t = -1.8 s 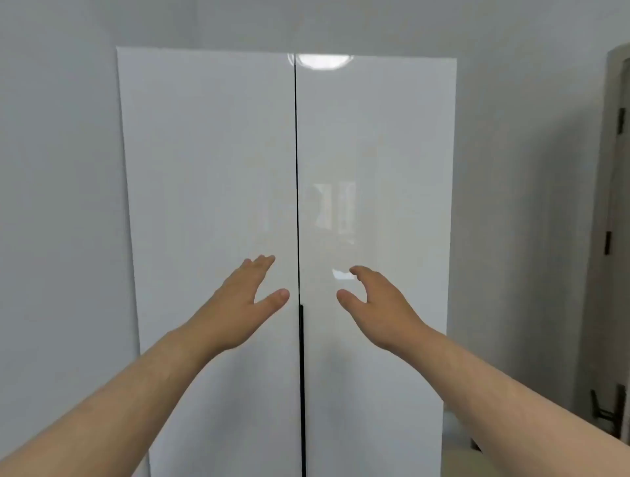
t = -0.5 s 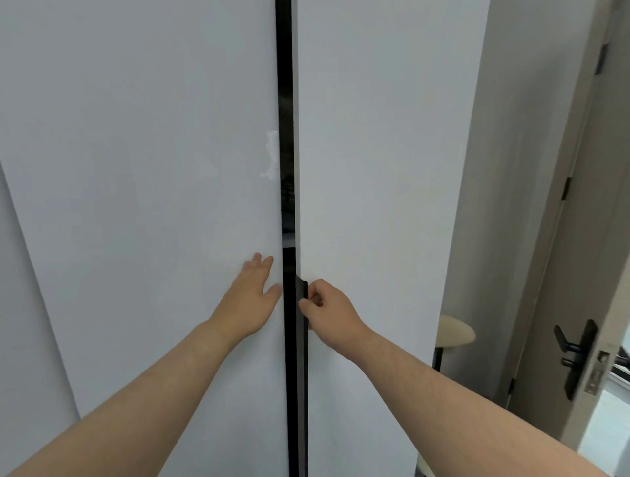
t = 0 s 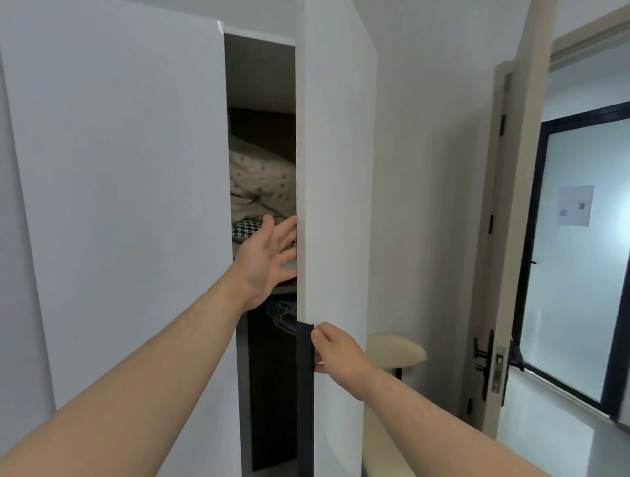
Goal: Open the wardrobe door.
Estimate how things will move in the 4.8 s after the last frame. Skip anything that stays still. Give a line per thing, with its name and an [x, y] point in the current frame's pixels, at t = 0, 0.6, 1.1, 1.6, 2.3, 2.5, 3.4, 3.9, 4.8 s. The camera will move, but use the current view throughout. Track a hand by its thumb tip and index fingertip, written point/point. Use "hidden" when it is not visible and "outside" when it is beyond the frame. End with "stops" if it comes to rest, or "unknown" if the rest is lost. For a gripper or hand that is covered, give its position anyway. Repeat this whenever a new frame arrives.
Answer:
white wardrobe door with black handle: [335, 275] [390, 284] [391, 284] [417, 206] stops
plain white wardrobe door: [133, 266] [133, 266] [133, 266] [133, 266] [133, 266] [133, 266] [164, 200] [128, 197] outside
left hand: [272, 215]/[307, 218] [456, 218]/[461, 222] [485, 222]/[483, 224] [372, 213]/[352, 187] [237, 243]/[236, 209] [233, 250]/[235, 226] [215, 243]/[209, 239] [169, 257]/[162, 256] outside
right hand: [315, 333]/[311, 350] [455, 340]/[446, 356] [483, 334]/[472, 339] [428, 268]/[431, 232] [267, 253]/[271, 229] [247, 252]/[247, 234] [247, 267]/[247, 262] [239, 264]/[239, 254] outside

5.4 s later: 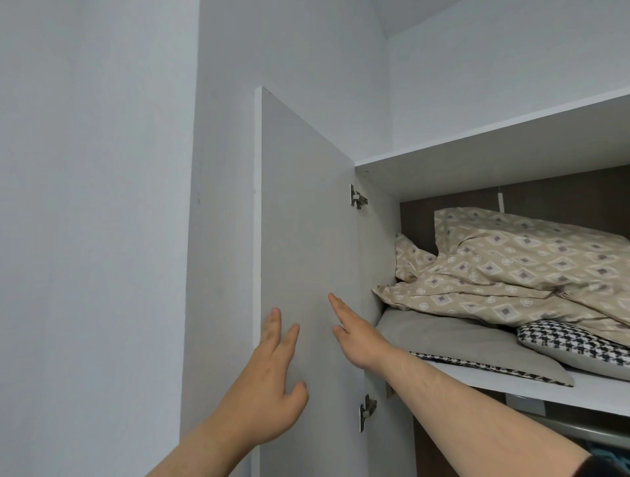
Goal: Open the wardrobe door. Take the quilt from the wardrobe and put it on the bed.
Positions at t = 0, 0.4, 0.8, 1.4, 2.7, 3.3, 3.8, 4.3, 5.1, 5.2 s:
plain white wardrobe door: [307, 310] [315, 292] [315, 292] [315, 292] hidden hidden hidden hidden hidden hidden
beige diamond-patterned pillow: [546, 258] [546, 258] [546, 258] [546, 258] [547, 273] [543, 263] [532, 252] [535, 289] outside outside
left hand: [302, 374]/[293, 311] [334, 350]/[313, 290] [402, 322]/[377, 286] [492, 276]/[470, 251] [506, 251]/[471, 254] [493, 238]/[483, 247] [474, 228]/[462, 238] [454, 259]/[442, 269] [494, 297]/[474, 315] [527, 307]/[503, 328]
right hand: [335, 326]/[331, 295] [355, 321]/[356, 291] [480, 331]/[479, 302] [587, 288]/[589, 264] [626, 261]/outside outside outside outside unknown

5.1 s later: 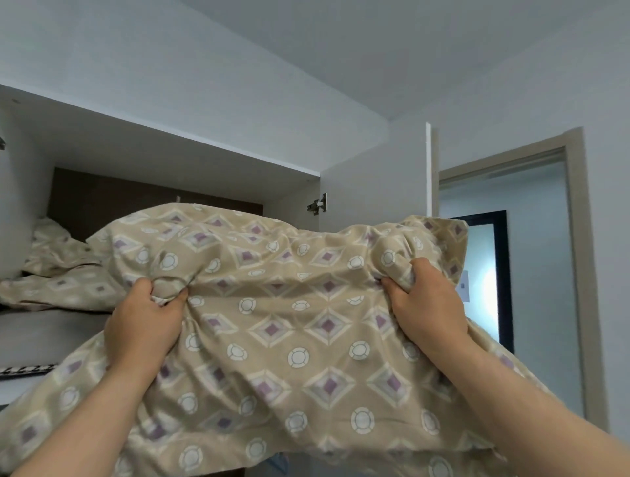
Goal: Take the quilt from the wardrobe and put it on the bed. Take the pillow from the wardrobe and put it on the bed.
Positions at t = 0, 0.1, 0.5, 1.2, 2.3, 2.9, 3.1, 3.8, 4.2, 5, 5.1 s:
beige diamond-patterned pillow: [285, 329] [319, 341] outside hidden hidden hidden hidden hidden hidden hidden hidden
left hand: [183, 285]/[162, 303] [212, 291]/[191, 310] [462, 316]/[436, 329] outside unknown
right hand: [386, 271]/[407, 282] [434, 277]/[460, 291] outside unknown

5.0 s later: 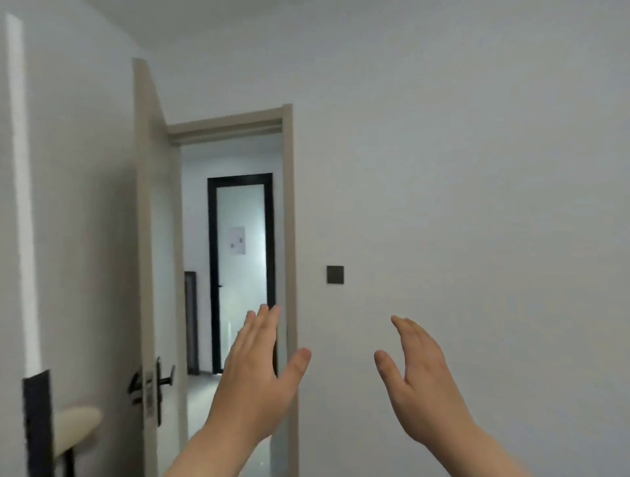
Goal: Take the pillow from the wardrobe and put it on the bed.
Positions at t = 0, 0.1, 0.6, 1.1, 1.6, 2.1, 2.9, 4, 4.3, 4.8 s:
left hand: [300, 343]/[271, 294] [219, 350]/[191, 291] outside unknown
right hand: [379, 349]/[392, 311] [295, 343]/[312, 303] outside outside outside outside outside outside outside outside

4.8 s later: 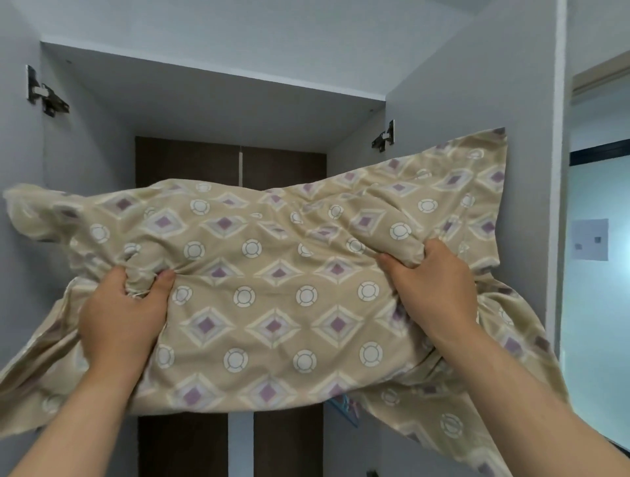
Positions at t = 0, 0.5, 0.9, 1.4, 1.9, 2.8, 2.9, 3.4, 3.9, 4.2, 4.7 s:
beige diamond-patterned pillow: [276, 295] [386, 417] hidden hidden hidden hidden hidden hidden hidden hidden hidden
left hand: [170, 266]/[152, 279] [269, 347]/[255, 352] outside unknown
right hand: [382, 248]/[411, 256] [605, 400]/outside unknown

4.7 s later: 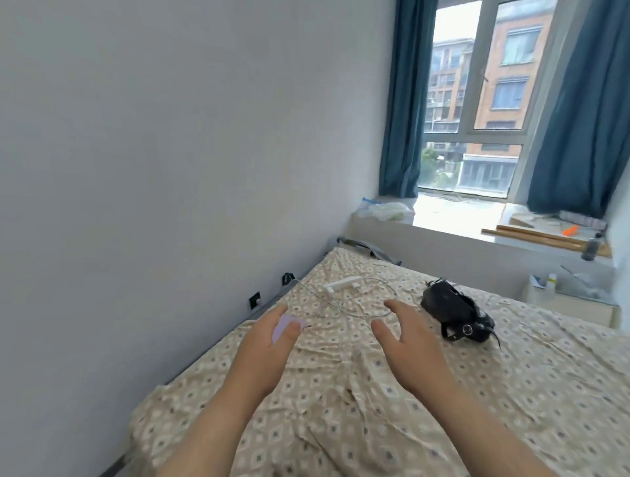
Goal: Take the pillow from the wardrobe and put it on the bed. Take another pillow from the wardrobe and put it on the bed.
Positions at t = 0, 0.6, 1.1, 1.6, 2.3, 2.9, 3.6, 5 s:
right hand: [374, 317]/[383, 297] outside unknown

